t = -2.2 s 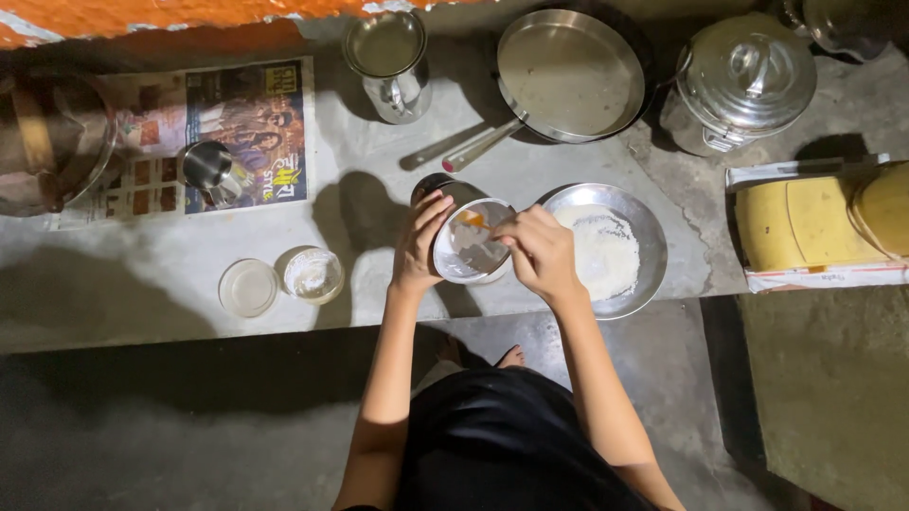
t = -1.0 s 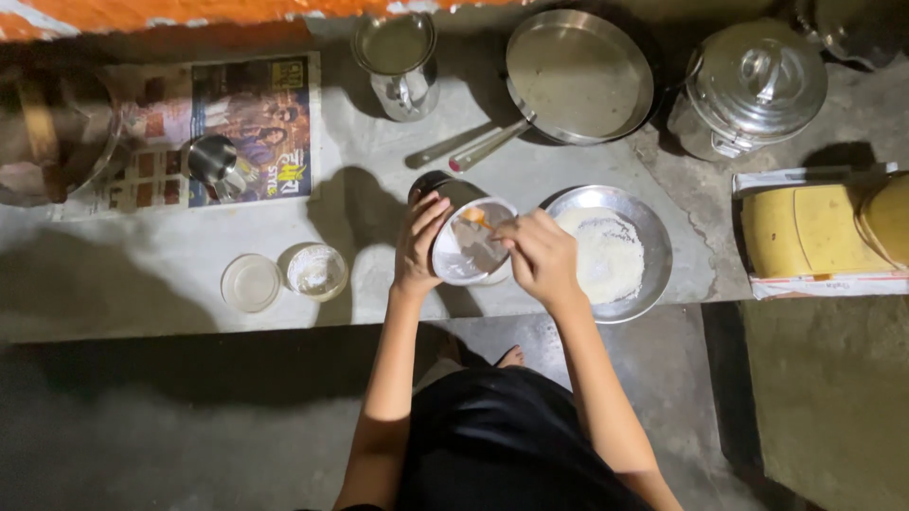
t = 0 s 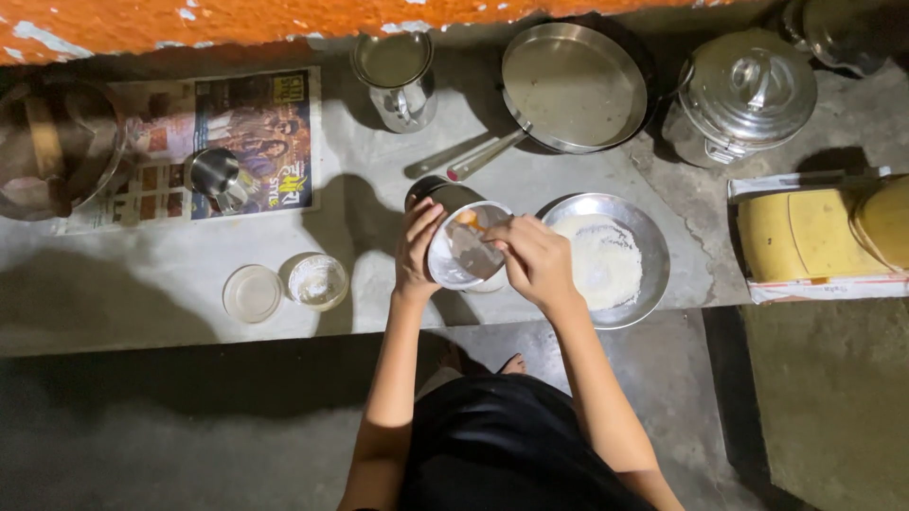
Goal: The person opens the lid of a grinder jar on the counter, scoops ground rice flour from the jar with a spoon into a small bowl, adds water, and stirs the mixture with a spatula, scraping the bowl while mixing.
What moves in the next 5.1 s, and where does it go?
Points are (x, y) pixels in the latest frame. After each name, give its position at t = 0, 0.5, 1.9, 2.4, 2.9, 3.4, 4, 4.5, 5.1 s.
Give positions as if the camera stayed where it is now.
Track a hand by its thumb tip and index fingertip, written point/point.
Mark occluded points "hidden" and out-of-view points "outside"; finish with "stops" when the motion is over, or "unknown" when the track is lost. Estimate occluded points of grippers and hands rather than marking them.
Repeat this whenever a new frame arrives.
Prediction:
steel grinder jar: (459, 236) (465, 241) (520, 267) (489, 254) (486, 252) (480, 249) (463, 243) (425, 231) (435, 239)
small orange spatula: (480, 227) (483, 244) (556, 268) (525, 265) (513, 263) (504, 274) (494, 256) (517, 257) (520, 252)
left hand: (466, 247)/(435, 221) (474, 256)/(435, 229) (519, 283)/(494, 249) (496, 270)/(455, 238) (497, 271)/(453, 236) (495, 263)/(456, 238) (471, 251)/(472, 224) (450, 246)/(408, 217) (453, 252)/(407, 224)
right hand: (501, 242)/(498, 239) (503, 256)/(503, 256) (580, 294)/(576, 288) (552, 289)/(547, 289) (530, 292)/(524, 285) (521, 290)/(516, 287) (515, 251)/(504, 252) (549, 254)/(538, 258) (568, 246)/(550, 251)

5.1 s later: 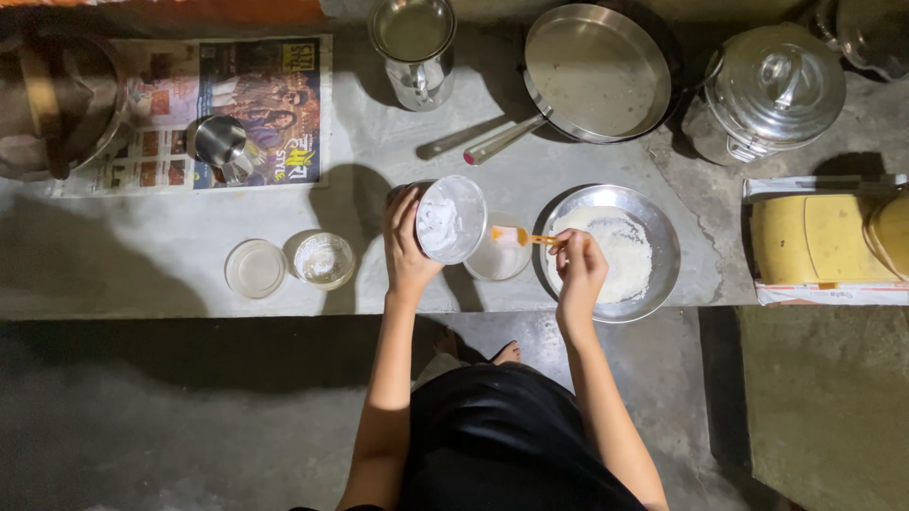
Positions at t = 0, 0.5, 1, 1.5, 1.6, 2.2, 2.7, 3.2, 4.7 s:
steel grinder jar: (442, 219) (472, 230) (468, 221) (435, 218) (432, 215) (431, 216) (456, 231) (465, 224) (441, 224)
small orange spatula: (527, 237) (488, 234) (495, 241) (523, 243) (523, 246) (508, 256) (486, 245) (490, 241) (498, 248)
left hand: (459, 233)/(414, 202) (485, 246)/(460, 212) (476, 233)/(474, 208) (457, 234)/(421, 203) (451, 232)/(411, 200) (450, 233)/(408, 200) (473, 250)/(439, 211) (470, 234)/(472, 204) (452, 237)/(429, 207)
right hand: (577, 234)/(558, 239) (502, 254)/(498, 245) (521, 237)/(509, 239) (561, 238)/(545, 242) (556, 244)/(542, 247) (522, 273)/(517, 269) (506, 265)/(499, 259) (513, 238)/(502, 237) (519, 264)/(511, 262)

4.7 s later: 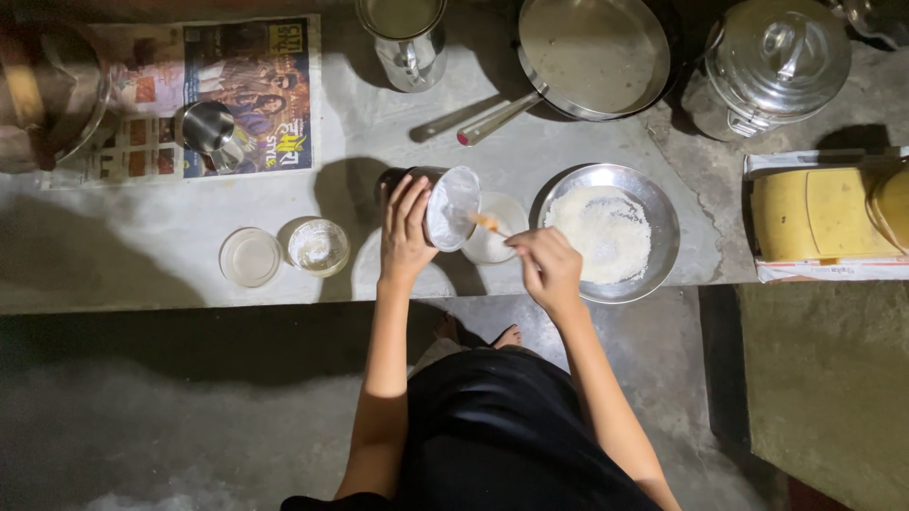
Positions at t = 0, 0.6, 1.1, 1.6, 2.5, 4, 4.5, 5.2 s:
steel grinder jar: (438, 207) (452, 211) (457, 216) (470, 218) (467, 213) (448, 205) (459, 206) (460, 198)
small orange spatula: (496, 230) (481, 248) (470, 241) (491, 227) (488, 215) (493, 217) (467, 232) (482, 233)
left hand: (450, 221)/(425, 191) (465, 228)/(441, 201) (470, 232)/(433, 203) (475, 231)/(443, 203) (477, 232)/(448, 203) (458, 218)/(441, 192) (469, 223)/(452, 198) (461, 214)/(472, 204)
right hand: (517, 246)/(509, 244) (501, 264)/(497, 259) (493, 260)/(490, 252) (504, 247)/(507, 244) (508, 234)/(509, 233) (520, 225)/(514, 222) (486, 253)/(478, 242) (503, 248)/(485, 240)

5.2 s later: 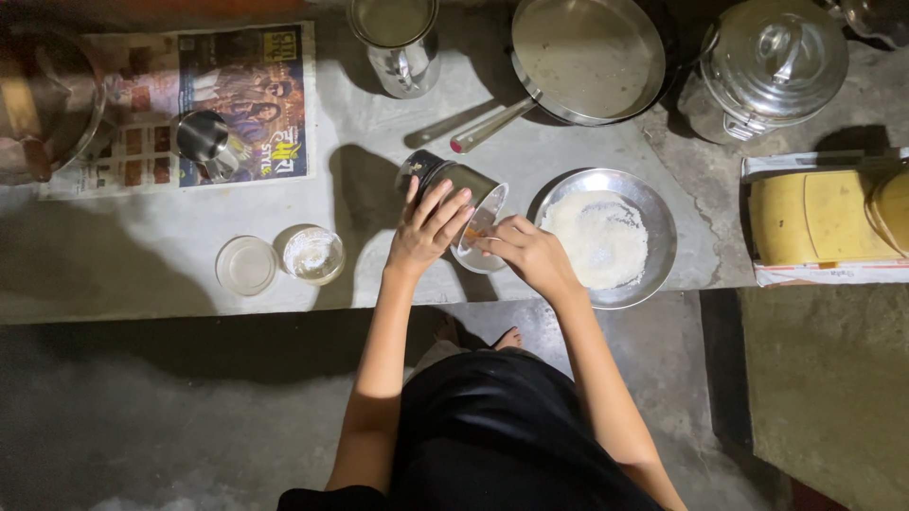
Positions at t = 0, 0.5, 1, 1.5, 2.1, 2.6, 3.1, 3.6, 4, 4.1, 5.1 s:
steel grinder jar: (457, 202) (458, 196) (459, 195) (464, 199) (461, 195) (458, 193) (394, 219) (395, 260) (398, 263) stops
small orange spatula: (479, 237) (489, 230) (493, 233) (490, 236) (494, 243) (497, 245) (510, 241) (517, 229) (511, 238) (511, 239) (419, 279)
left hand: (458, 217)/(469, 208) (457, 219)/(477, 208) (464, 224)/(482, 213) (466, 228)/(488, 215) (460, 222)/(486, 210) (456, 216)/(484, 203) (431, 238)/(353, 217) (429, 275)/(364, 257) (432, 278)/(369, 258) (433, 280)/(373, 257) (306, 283)/(290, 272)
right hand: (500, 252)/(481, 244) (514, 254)/(496, 244) (515, 252)/(502, 242) (507, 249)/(499, 238) (510, 264)/(503, 257) (511, 267)/(507, 258) (523, 262)/(520, 256) (527, 246)/(520, 238) (540, 241)/(528, 236) (544, 241)/(530, 237) (453, 272)/(440, 273)

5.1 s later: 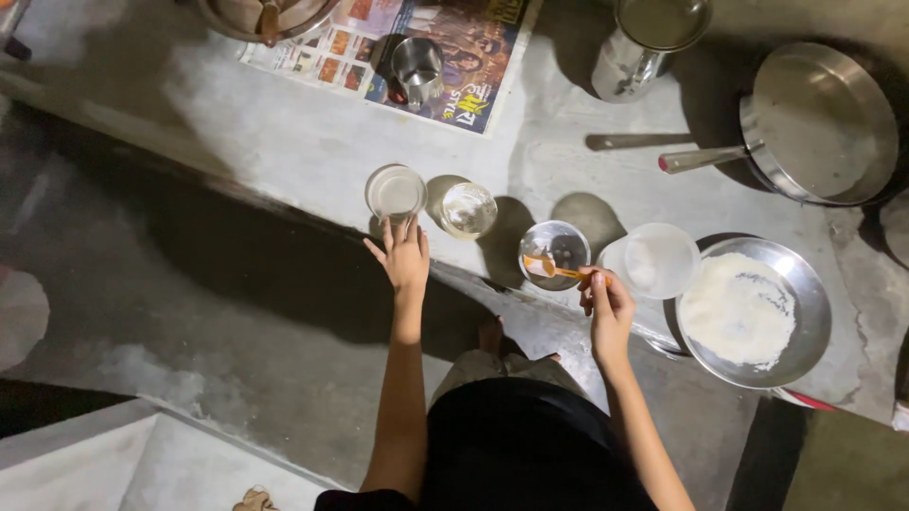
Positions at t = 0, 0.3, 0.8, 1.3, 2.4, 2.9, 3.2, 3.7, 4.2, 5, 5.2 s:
steel grinder jar: (554, 255) (554, 255) (554, 255) (554, 255) (517, 259) (614, 338) (690, 351) (762, 296) (752, 280) (758, 235) (759, 228)
small orange spatula: (557, 270) (570, 269) (739, 273) (725, 270) (771, 347) (745, 299) (726, 299) (736, 322) (814, 306) (704, 315) (689, 308)
round translucent plastic lid: (395, 193) (399, 209) (672, 241) (661, 249) (638, 242) stops
left hand: (423, 231)/(413, 215) (415, 237)/(414, 232) (628, 280)/(643, 279) (638, 291)/(646, 283) (539, 287)/(513, 242) (624, 370)/(609, 313) (688, 378)/(675, 315) (747, 327)/(740, 263) (748, 315)/(725, 250) (763, 278)/(721, 217) (767, 270)/(722, 208)
right hand: (597, 276)/(580, 272) (610, 276)/(594, 272) (771, 311)/(756, 294) (751, 307)/(739, 291) (775, 368)/(778, 360) (751, 324)/(754, 315) (734, 322)/(734, 312) (744, 330)/(730, 324) (834, 338)/(823, 325) (722, 336)/(718, 326) (696, 331)/(698, 319)

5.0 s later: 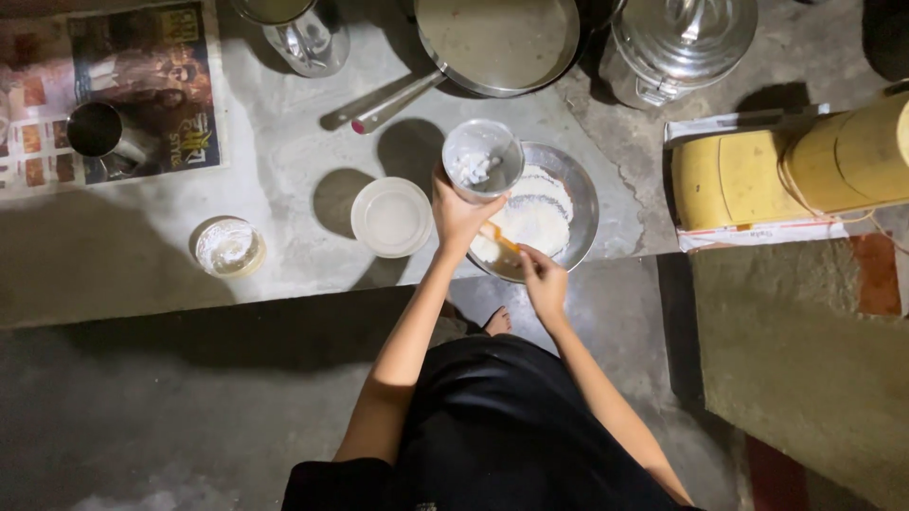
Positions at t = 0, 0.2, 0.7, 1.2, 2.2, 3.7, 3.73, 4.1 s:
steel grinder jar: (481, 159) (476, 153) (477, 173) (468, 192) (471, 204) (490, 215) (490, 215) (469, 236)
small orange spatula: (504, 241) (484, 243) (487, 256) (505, 247) (531, 226) (524, 221) (528, 217) (560, 194)
left hand: (506, 195)/(445, 157) (503, 188)/(438, 149) (502, 206)/(443, 167) (495, 225)/(444, 186) (498, 235)/(445, 196) (508, 245)/(460, 201) (508, 246)/(459, 202) (491, 263)/(439, 222)
right hand: (524, 254)/(521, 245) (499, 261)/(497, 249) (500, 272)/(499, 257) (514, 273)/(514, 260) (536, 252)/(539, 238) (553, 242)/(552, 231) (559, 237)/(557, 228) (576, 205)/(576, 205)

